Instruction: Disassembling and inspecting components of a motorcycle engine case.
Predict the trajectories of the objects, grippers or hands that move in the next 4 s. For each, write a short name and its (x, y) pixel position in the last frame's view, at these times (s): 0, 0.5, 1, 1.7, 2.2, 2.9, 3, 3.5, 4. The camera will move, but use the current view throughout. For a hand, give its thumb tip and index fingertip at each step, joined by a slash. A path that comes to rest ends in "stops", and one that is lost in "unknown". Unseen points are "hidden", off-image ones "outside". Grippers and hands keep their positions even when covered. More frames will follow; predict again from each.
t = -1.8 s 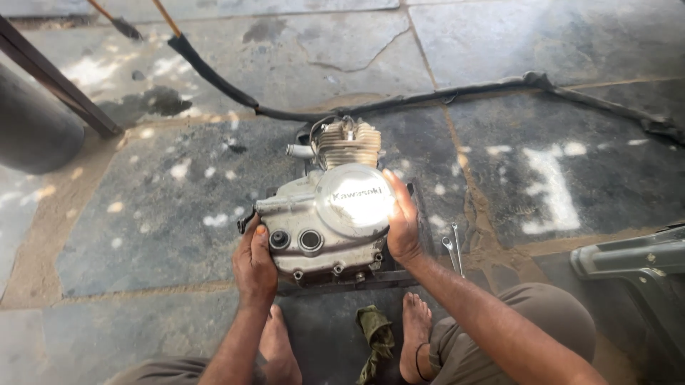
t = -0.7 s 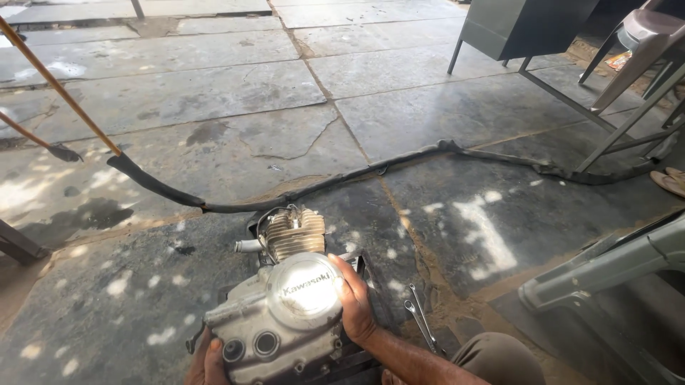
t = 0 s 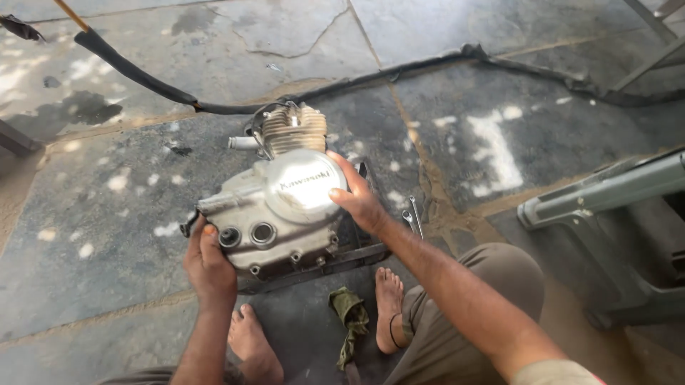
silver Kawasaki engine cover: (278, 212) (269, 210) (253, 211) (268, 218) (258, 210) (280, 225) (279, 225) (281, 224) (287, 211)
left hand: (209, 231)/(209, 214) (195, 231)/(205, 215) (188, 239)/(198, 227) (196, 235)/(207, 222) (194, 227)/(203, 215) (209, 237)/(208, 222) (212, 237)/(211, 220) (194, 246)/(210, 224) (231, 232)/(225, 221)
right hand: (337, 187)/(334, 150) (349, 158)/(326, 152) (430, 143)/(355, 115) (332, 178)/(324, 158) (362, 156)/(343, 140) (249, 171)/(264, 116) (257, 178)/(270, 129) (193, 178)/(195, 91) (271, 171)/(282, 123)

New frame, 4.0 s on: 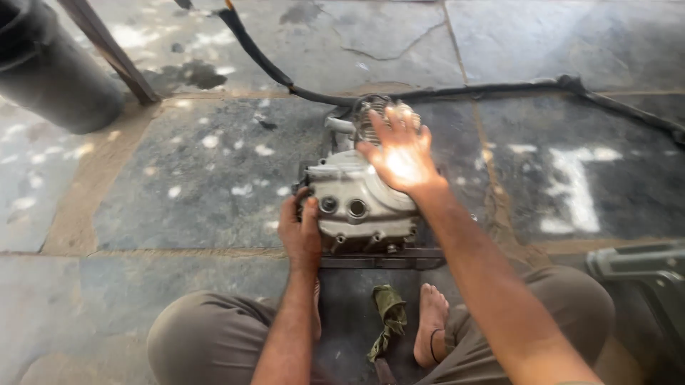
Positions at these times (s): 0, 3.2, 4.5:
right hand: (357, 157)/(375, 116) (360, 198)/(367, 151) (383, 211)/(394, 175)

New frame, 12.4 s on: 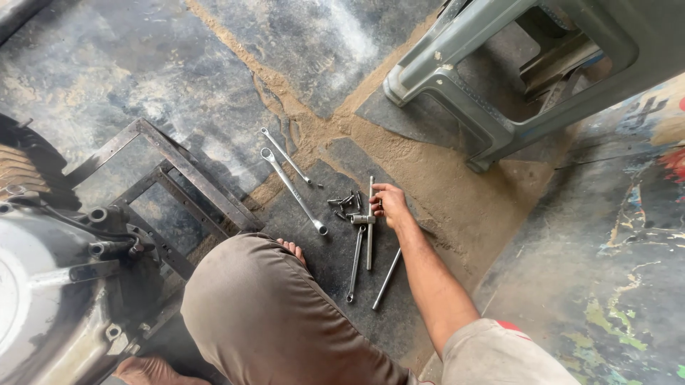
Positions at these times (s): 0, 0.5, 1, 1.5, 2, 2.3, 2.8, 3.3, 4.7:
long dark cover bolt: (375, 203) (383, 183) (335, 177) (161, 157) (118, 257) outside outside outside outside
right hand: (378, 196)/(371, 189) (387, 173)/(388, 163) (389, 148)/(388, 138) (176, 153)/(169, 143) (104, 245)/(111, 234) outside outside/(1, 379) outside outside

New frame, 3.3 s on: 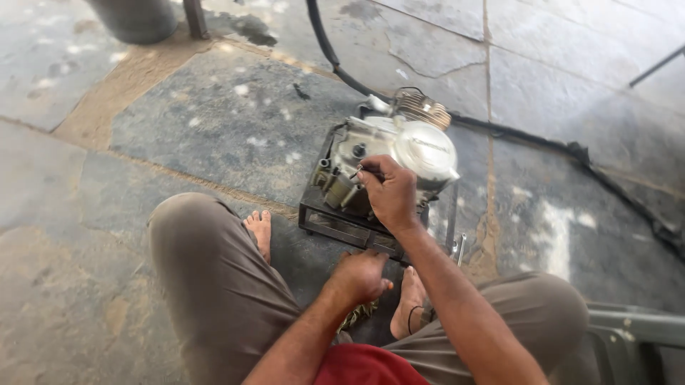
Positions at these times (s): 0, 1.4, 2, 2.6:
long dark cover bolt: (356, 172) (339, 172) hidden hidden
left hand: (391, 284)/(383, 257) (393, 297)/(384, 270) (392, 299)/(386, 267) (393, 308)/(387, 274)
right hand: (361, 175)/(363, 167) (347, 164)/(343, 164) (339, 171)/(350, 172) (335, 174)/(347, 176)

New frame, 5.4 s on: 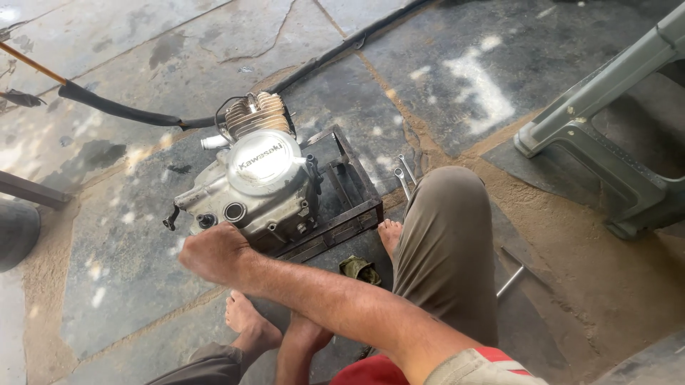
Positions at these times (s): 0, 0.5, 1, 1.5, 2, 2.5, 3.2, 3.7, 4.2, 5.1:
long dark cover bolt: hidden hidden hidden hidden hidden (455, 226) (456, 142) (398, 154) (321, 169) (307, 158)
dark steel bolt: hidden hidden hidden hidden hidden hidden (464, 153) (377, 216) (288, 281) (286, 277)
right hand: (202, 251)/(217, 253) (187, 270)/(196, 267) (232, 240)/(240, 234) (483, 218)/(481, 209) (466, 227)/(463, 220) (467, 228)/(461, 221) (468, 146)/(464, 142) (296, 289)/(289, 283) (323, 173)/(315, 176) (312, 158)/(309, 153)

